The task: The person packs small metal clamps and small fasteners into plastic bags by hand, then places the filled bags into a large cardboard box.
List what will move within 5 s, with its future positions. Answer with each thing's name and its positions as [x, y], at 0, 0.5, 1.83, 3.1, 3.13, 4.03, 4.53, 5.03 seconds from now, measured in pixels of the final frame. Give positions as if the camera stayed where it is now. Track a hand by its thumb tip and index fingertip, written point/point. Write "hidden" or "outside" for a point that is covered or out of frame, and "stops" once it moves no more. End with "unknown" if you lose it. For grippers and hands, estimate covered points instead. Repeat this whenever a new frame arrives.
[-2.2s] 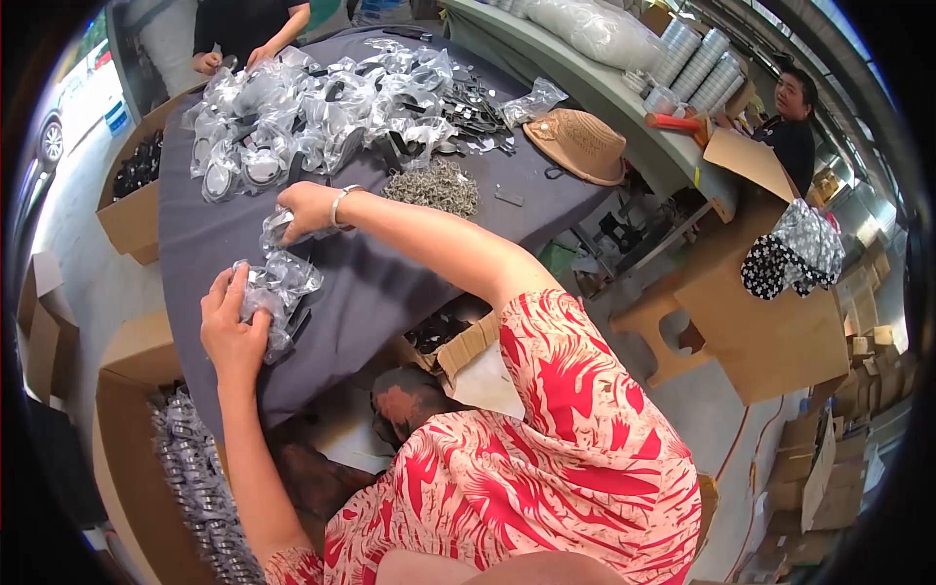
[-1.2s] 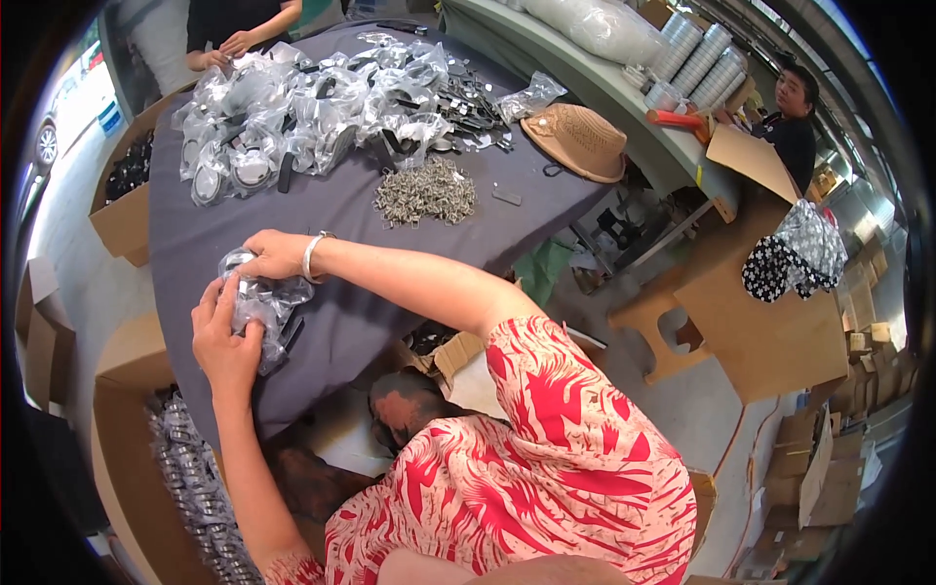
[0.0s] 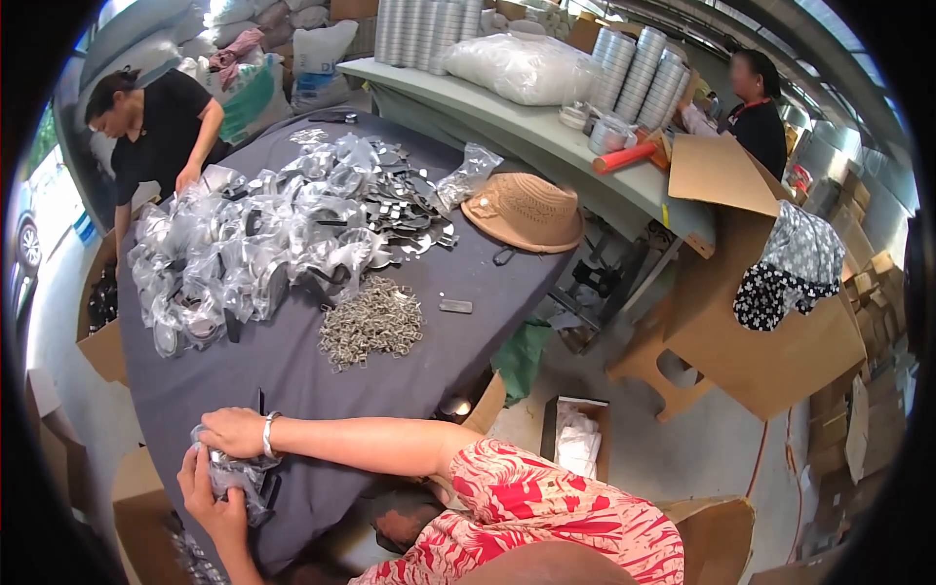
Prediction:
bundle of bagged metal clamps: [234, 471] [238, 457] [152, 532] outside outside [251, 561] [254, 566] [250, 555]
left hand: [224, 486]/[200, 450] [219, 487]/[185, 447] [168, 515]/[128, 491] [202, 558]/[216, 538] [202, 555]/[218, 535] [291, 505]/[289, 513] [314, 519]/[284, 516] [319, 524]/[286, 518]
right hand: [203, 437]/[214, 434] [213, 460]/[215, 446] [151, 489]/[144, 475] [230, 525]/[217, 523] [231, 524]/[218, 522] [301, 500]/[290, 499] [304, 503]/[295, 502] [320, 499]/[300, 489]

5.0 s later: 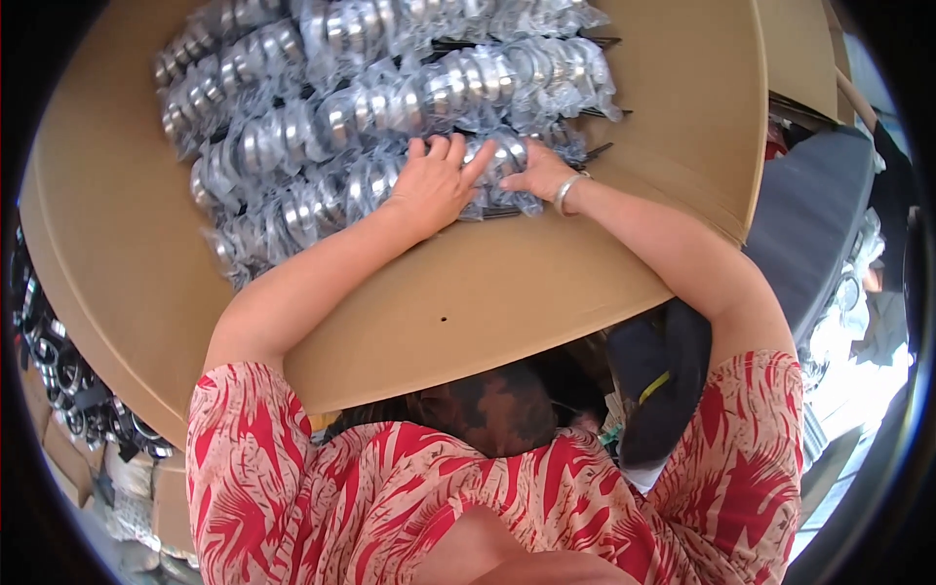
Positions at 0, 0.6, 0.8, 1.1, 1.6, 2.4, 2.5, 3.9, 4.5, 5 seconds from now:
bundle of bagged metal clamps: [497, 168] [677, 225] [653, 221] [657, 236] [657, 236] hidden hidden hidden hidden hidden
bundle of bagged metal clamps: hidden hidden hidden hidden [818, 295] [760, 404] [753, 402] [728, 400] [734, 406] [750, 398]
single bagged metal clamp: hidden hidden hidden [828, 358] [828, 358] [828, 358] [828, 358] [829, 351] [816, 329] [768, 404]
left hand: [470, 188]/[488, 142] [485, 164]/[511, 120] [517, 154]/[539, 126] [507, 132]/[497, 117] [491, 109]/[503, 79] [749, 412]/[780, 414] [749, 410]/[775, 409] [749, 386]/[755, 393] [755, 390]/[788, 398] [756, 389]/[787, 386]
right hand: [500, 186]/[510, 149] [542, 142]/[540, 120] [553, 126]/[558, 101] [801, 318]/[817, 302] [823, 304]/[834, 289] [767, 393]/[764, 380] [762, 391]/[758, 377] [806, 353]/[815, 341] [806, 333]/[810, 334] [840, 292]/[840, 284]

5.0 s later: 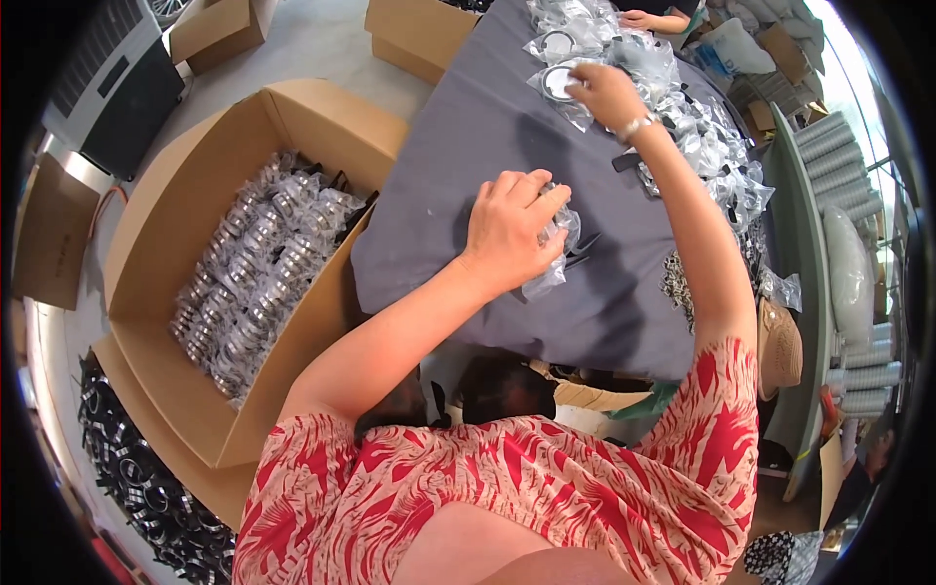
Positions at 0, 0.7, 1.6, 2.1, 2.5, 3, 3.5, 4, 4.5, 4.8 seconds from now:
bundle of bagged metal clamps: [553, 243] [543, 219] [556, 221] [555, 221] [541, 219] [574, 214] [574, 221] [575, 219] [561, 214] [548, 214]
single bagged metal clamp: [562, 83] [547, 161] hidden hidden hidden hidden hidden hidden hidden hidden
single bagged metal clamp: hidden [620, 116] [625, 117] [584, 148] [553, 196] hidden hidden hidden hidden hidden
single bagged metal clamp: hidden hidden [601, 98] [601, 98] [601, 98] [601, 98] [598, 101] [610, 117] [572, 81] [548, 150]
left hand: [555, 231]/[562, 192] [546, 217]/[552, 164] [550, 221]/[560, 178] [548, 217]/[558, 174] [548, 211]/[557, 164] [551, 211]/[572, 171] [557, 223]/[572, 182] [559, 217]/[576, 178] [542, 209]/[567, 169] [537, 212]/[562, 174]
right hand: [563, 91]/[566, 89] [548, 169]/[561, 170] [625, 116]/[617, 106] [575, 137]/[595, 138] [543, 158]/[531, 152] [643, 108]/[642, 108] [610, 105]/[599, 85] [620, 126]/[605, 101] [580, 114]/[581, 106] [545, 154]/[555, 154]

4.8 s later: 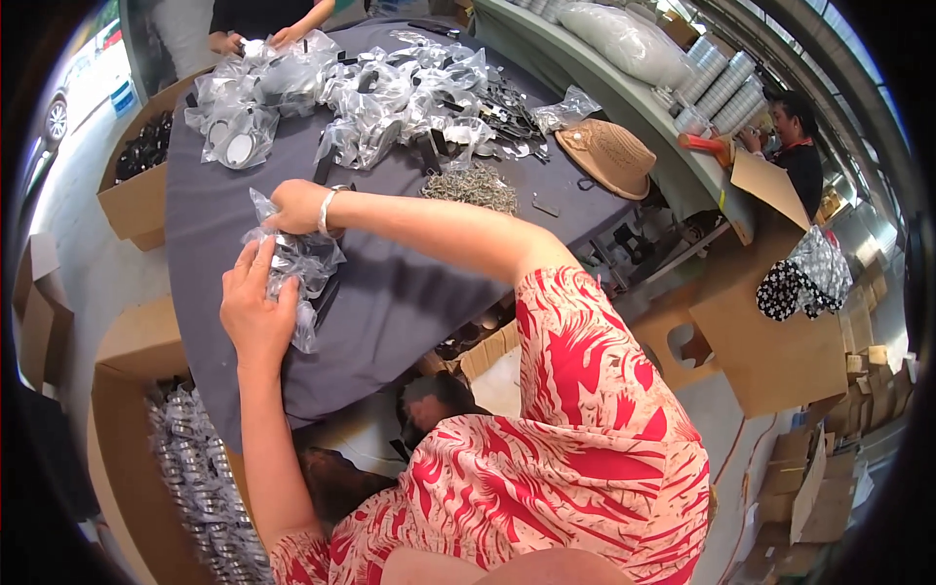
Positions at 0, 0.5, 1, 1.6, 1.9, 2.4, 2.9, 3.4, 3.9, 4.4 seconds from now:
bundle of bagged metal clamps: [301, 269] [301, 254] [286, 277] [283, 281] [281, 281] [281, 281] [274, 292] [261, 287] [130, 379] [244, 337]
left hand: [283, 283]/[268, 242] [286, 277]/[251, 236] [284, 294]/[238, 253] [276, 298]/[239, 256] [277, 298]/[240, 254] [273, 299]/[239, 254] [266, 311]/[233, 267] [264, 307]/[223, 269] [147, 395]/[96, 389] [266, 343]/[232, 344]
right hand: [266, 228]/[278, 216] [276, 223]/[280, 231] [248, 249]/[267, 251] [267, 259]/[268, 268] [282, 270]/[269, 268] [283, 275]/[267, 272] [282, 290]/[267, 278] [279, 284]/[255, 270] [140, 366]/[123, 361] [250, 329]/[238, 326]

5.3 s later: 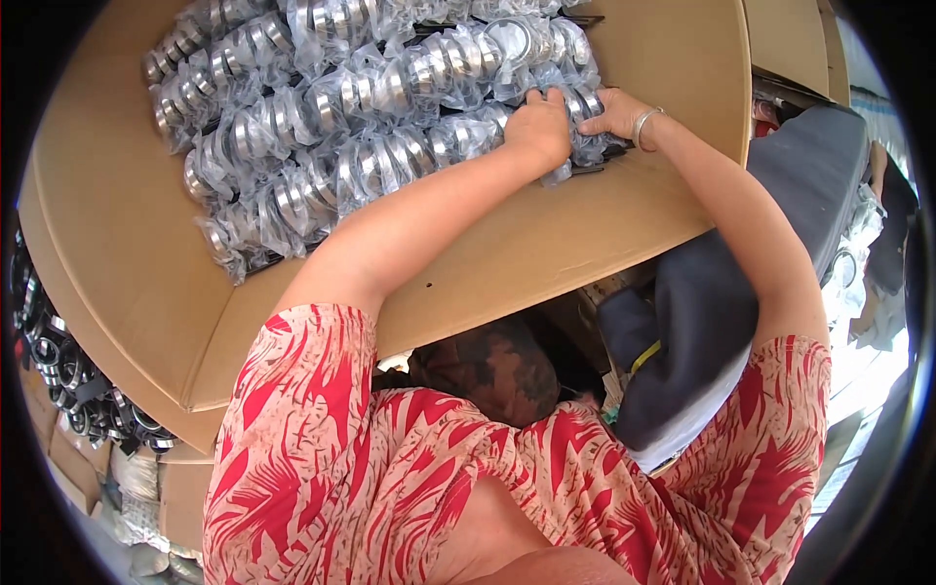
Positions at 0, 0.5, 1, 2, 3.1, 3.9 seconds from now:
bundle of bagged metal clamps: [576, 120] [568, 124] [555, 136] [547, 145] [559, 141] [556, 141]
left hand: [565, 145]/[547, 101] [543, 137]/[535, 110] [503, 183]/[523, 136] [470, 215]/[492, 181] [314, 179]/[358, 141] [377, 148]/[419, 135]
right hand: [577, 130]/[575, 116] [566, 131]/[562, 116] [560, 128]/[562, 114] [571, 134]/[569, 116] [566, 136]/[562, 118] [559, 141]/[557, 121]

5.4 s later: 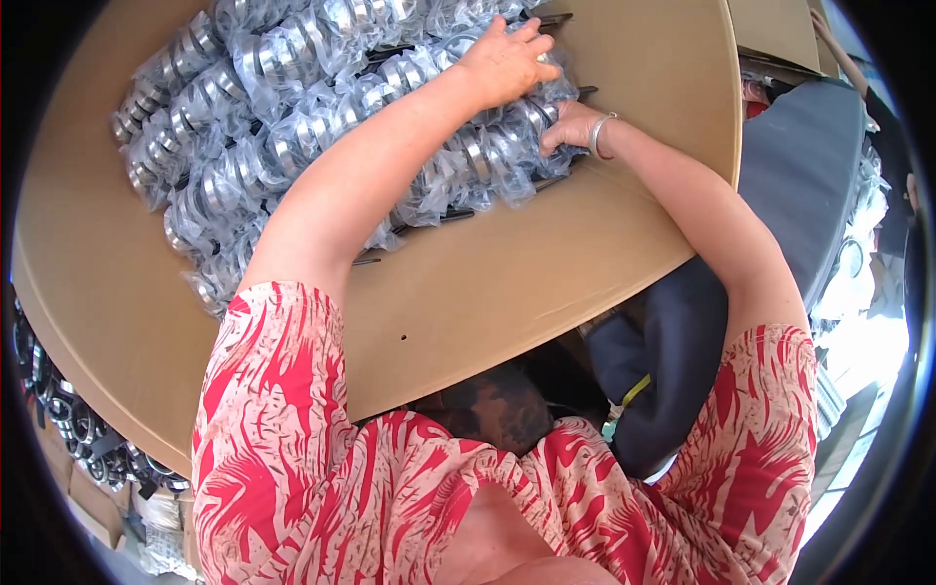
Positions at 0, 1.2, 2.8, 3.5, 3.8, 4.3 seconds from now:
bundle of bagged metal clamps: [526, 143] [526, 138] [533, 140] [685, 305] stops
left hand: [527, 78]/[551, 72] [524, 65]/[548, 62] [536, 168]/[564, 146] [717, 151]/[752, 122] [746, 365]/[759, 353] [739, 358]/[747, 349]
right hand: [542, 152]/[539, 138] [542, 158]/[523, 126] [463, 8]/outside [739, 392]/[762, 379] [774, 360]/[788, 352] [798, 290]/[801, 293]

